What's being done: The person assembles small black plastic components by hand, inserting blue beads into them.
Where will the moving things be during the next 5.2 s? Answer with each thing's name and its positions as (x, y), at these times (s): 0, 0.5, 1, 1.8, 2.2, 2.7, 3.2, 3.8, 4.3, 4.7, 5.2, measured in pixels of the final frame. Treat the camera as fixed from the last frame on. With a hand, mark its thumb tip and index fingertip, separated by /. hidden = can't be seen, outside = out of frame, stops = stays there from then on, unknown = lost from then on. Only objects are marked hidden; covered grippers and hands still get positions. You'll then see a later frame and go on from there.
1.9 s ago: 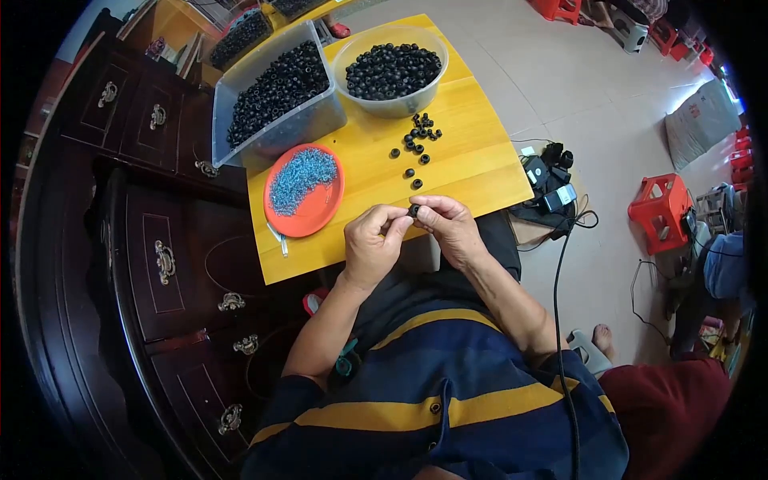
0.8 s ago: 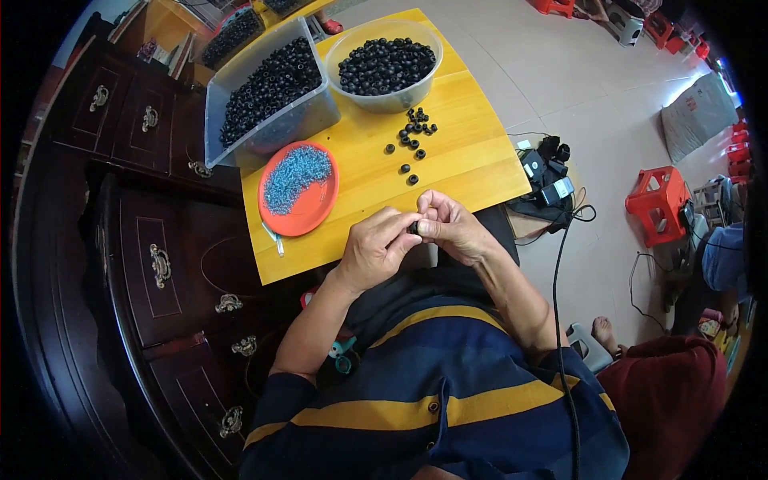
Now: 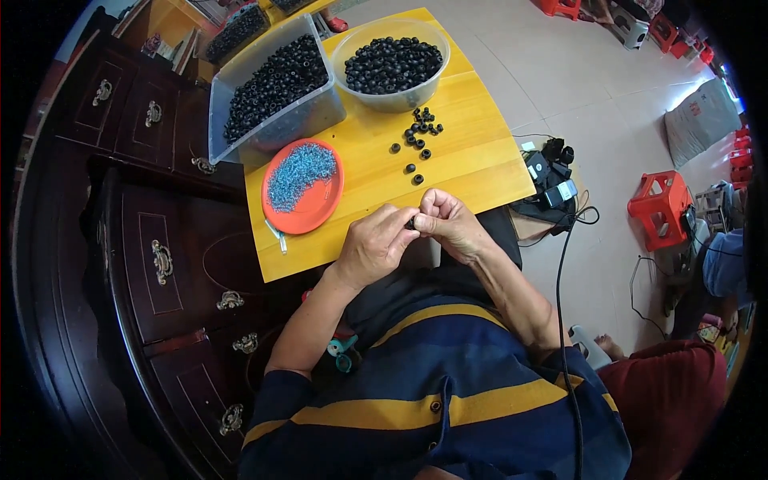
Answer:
black plastic ring piece: (410, 223) (409, 210) hidden hidden (413, 230) (413, 225) (414, 233) (413, 230) (408, 229) (400, 235) (378, 249)
left hand: (416, 231)/(417, 212) (407, 217)/(399, 214) (403, 208)/(399, 222) (408, 215)/(398, 220) (413, 245)/(420, 216) (419, 239)/(420, 215) (421, 249)/(425, 216) (420, 241)/(423, 218) (411, 236)/(413, 217) (406, 244)/(406, 225) (387, 254)/(380, 235)
right hand: (417, 218)/(429, 216) (419, 211)/(411, 202) (411, 213)/(410, 211) (414, 209)/(410, 212) (421, 221)/(415, 207) (421, 219)/(412, 224) (422, 225)/(415, 236) (421, 224)/(417, 232) (422, 222)/(409, 229) (413, 225)/(404, 237) (392, 241)/(383, 250)

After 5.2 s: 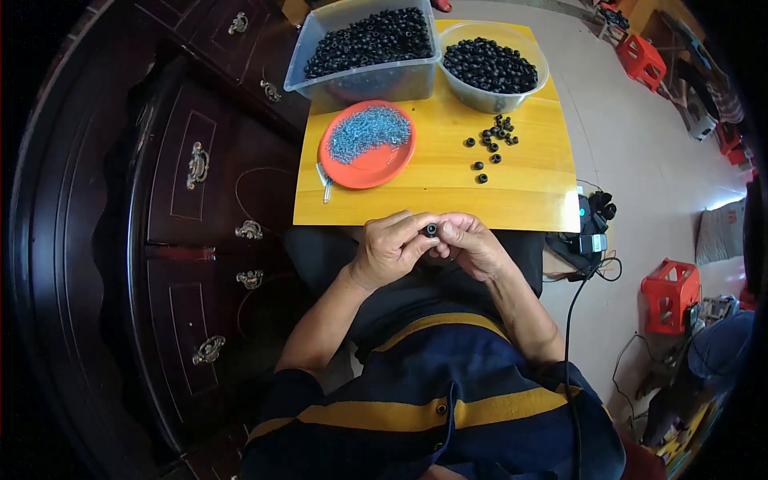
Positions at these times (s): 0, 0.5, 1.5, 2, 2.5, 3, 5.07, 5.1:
black plastic ring piece: (430, 229) (465, 171) hidden hidden hidden hidden hidden hidden
black plastic ring piece: (496, 158) (496, 158) hidden hidden (492, 154) (493, 159) (490, 178) (491, 179)
left hand: (436, 237)/(438, 216) (402, 242)/(401, 240) (379, 165)/(378, 154) (386, 156)/(384, 154) (386, 156)/(382, 154) (390, 183)/(386, 180) (482, 180)/(488, 164) (483, 180)/(488, 164)
right hand: (445, 226)/(433, 232) (472, 170)/(467, 174) (492, 161)/(494, 146) (490, 163)/(490, 150) (493, 165)/(496, 152) (498, 169)/(499, 155) (489, 190)/(489, 177) (488, 190)/(488, 177)

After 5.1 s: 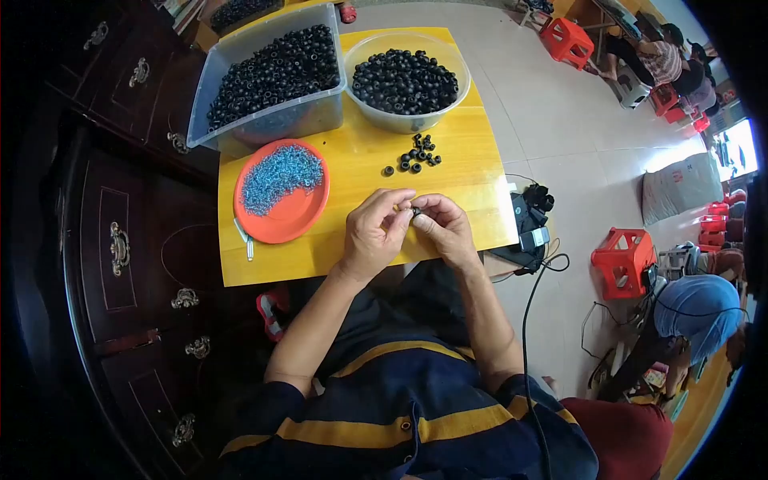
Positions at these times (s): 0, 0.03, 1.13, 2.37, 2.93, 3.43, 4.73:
black plastic ring piece: (415, 211) (416, 211) (436, 220) (428, 215) (409, 233) stops
left hand: (407, 212)/(411, 195) (408, 212)/(412, 195) (428, 205)/(428, 194) (405, 222)/(410, 212) (392, 236)/(396, 226) (393, 244)/(400, 235) (398, 246)/(402, 236)
right hand: (416, 218)/(415, 204) (415, 218)/(414, 204) (438, 222)/(433, 214) (438, 217)/(428, 208) (419, 232)/(410, 223) (415, 240)/(408, 229) (415, 238)/(410, 228)

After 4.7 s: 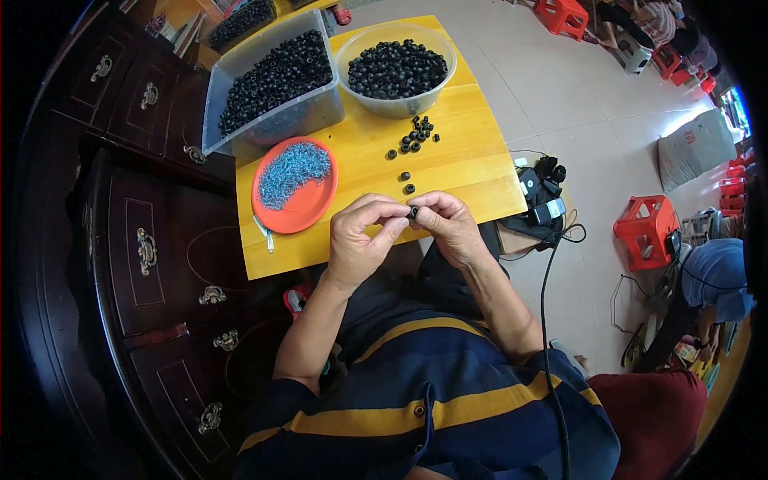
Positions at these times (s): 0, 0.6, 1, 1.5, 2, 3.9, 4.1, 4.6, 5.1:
black plastic ring piece: (413, 212) (412, 232) (412, 229) (413, 235) (412, 236) (401, 242) (398, 240) (394, 242) (392, 241)
left hand: (403, 220)/(404, 209) (410, 248)/(417, 222) (415, 246)/(420, 225) (416, 252)/(418, 228) (419, 252)/(420, 230) (405, 252)/(408, 234) (406, 251)/(407, 232) (398, 250)/(402, 234) (398, 252)/(402, 232)
right hand: (419, 212)/(414, 204) (421, 230)/(422, 215) (425, 224)/(422, 213) (421, 232)/(423, 217) (423, 232)/(423, 220) (414, 238)/(410, 223) (409, 238)/(410, 223) stops

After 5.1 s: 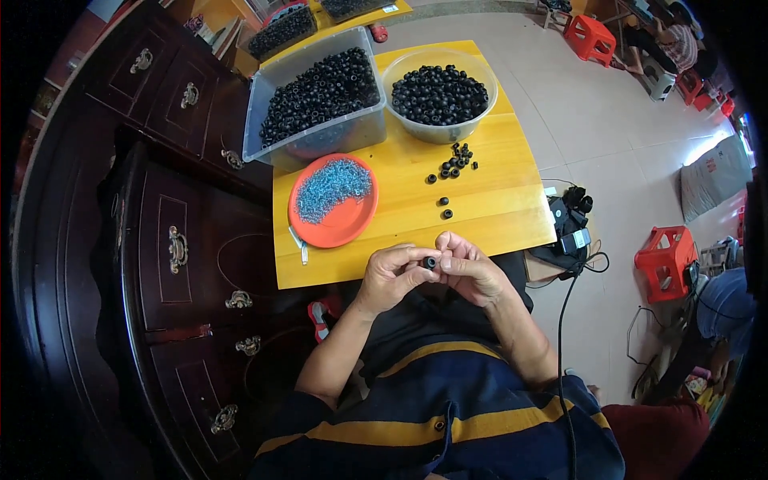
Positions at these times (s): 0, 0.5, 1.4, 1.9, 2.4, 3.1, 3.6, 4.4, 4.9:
left hand: (434, 274)/(439, 255) (429, 271)/(437, 257) (428, 274)/(434, 257) (429, 275)/(434, 257) (425, 276)/(431, 255) (390, 254)/(394, 246) (396, 257)/(397, 250) (356, 216)/(354, 209) (360, 205)/(359, 200)
right hand: (444, 260)/(446, 251) (443, 259)/(443, 249) (440, 260)/(440, 251) (434, 263)/(441, 252) (430, 263)/(440, 252) (449, 102)/(451, 95) (420, 121)/(431, 112) (462, 203)/(463, 190) (452, 204)/(455, 191)

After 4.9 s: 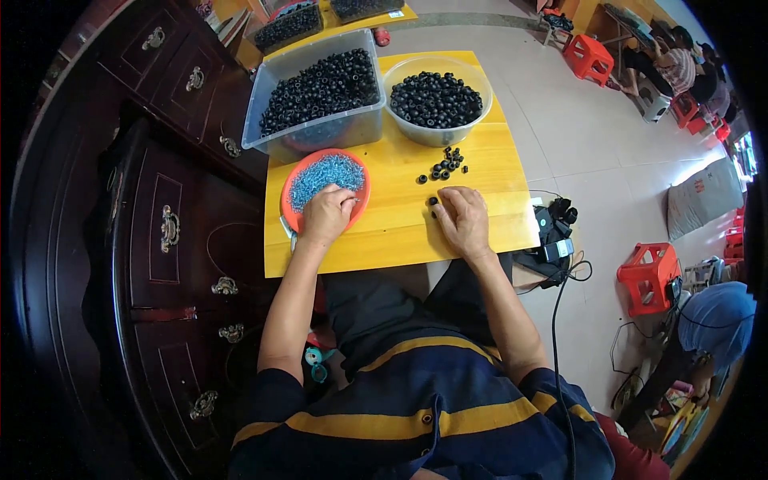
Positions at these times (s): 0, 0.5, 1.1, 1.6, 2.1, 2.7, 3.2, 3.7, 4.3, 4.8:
black plastic ring piece: (434, 214) (434, 214) (431, 215) (428, 231) (431, 224) (431, 221) (469, 223) (476, 214) (477, 204) (466, 196)
left hand: (351, 201)/(351, 196) (350, 199)/(349, 198) (365, 215)/(364, 214) (412, 240)/(409, 237) (422, 236)/(417, 231) (426, 227)/(419, 227) (456, 208)/(453, 200) (463, 181)/(460, 167) (455, 199)/(453, 194) (469, 242)/(472, 233)
right hand: (441, 206)/(445, 194) (446, 200)/(449, 193) (436, 213)/(440, 202) (426, 233)/(429, 222) (434, 224)/(432, 214) (434, 222)/(429, 218) (472, 222)/(464, 224) (480, 215)/(467, 205) (483, 208)/(470, 199) (474, 199)/(462, 190)

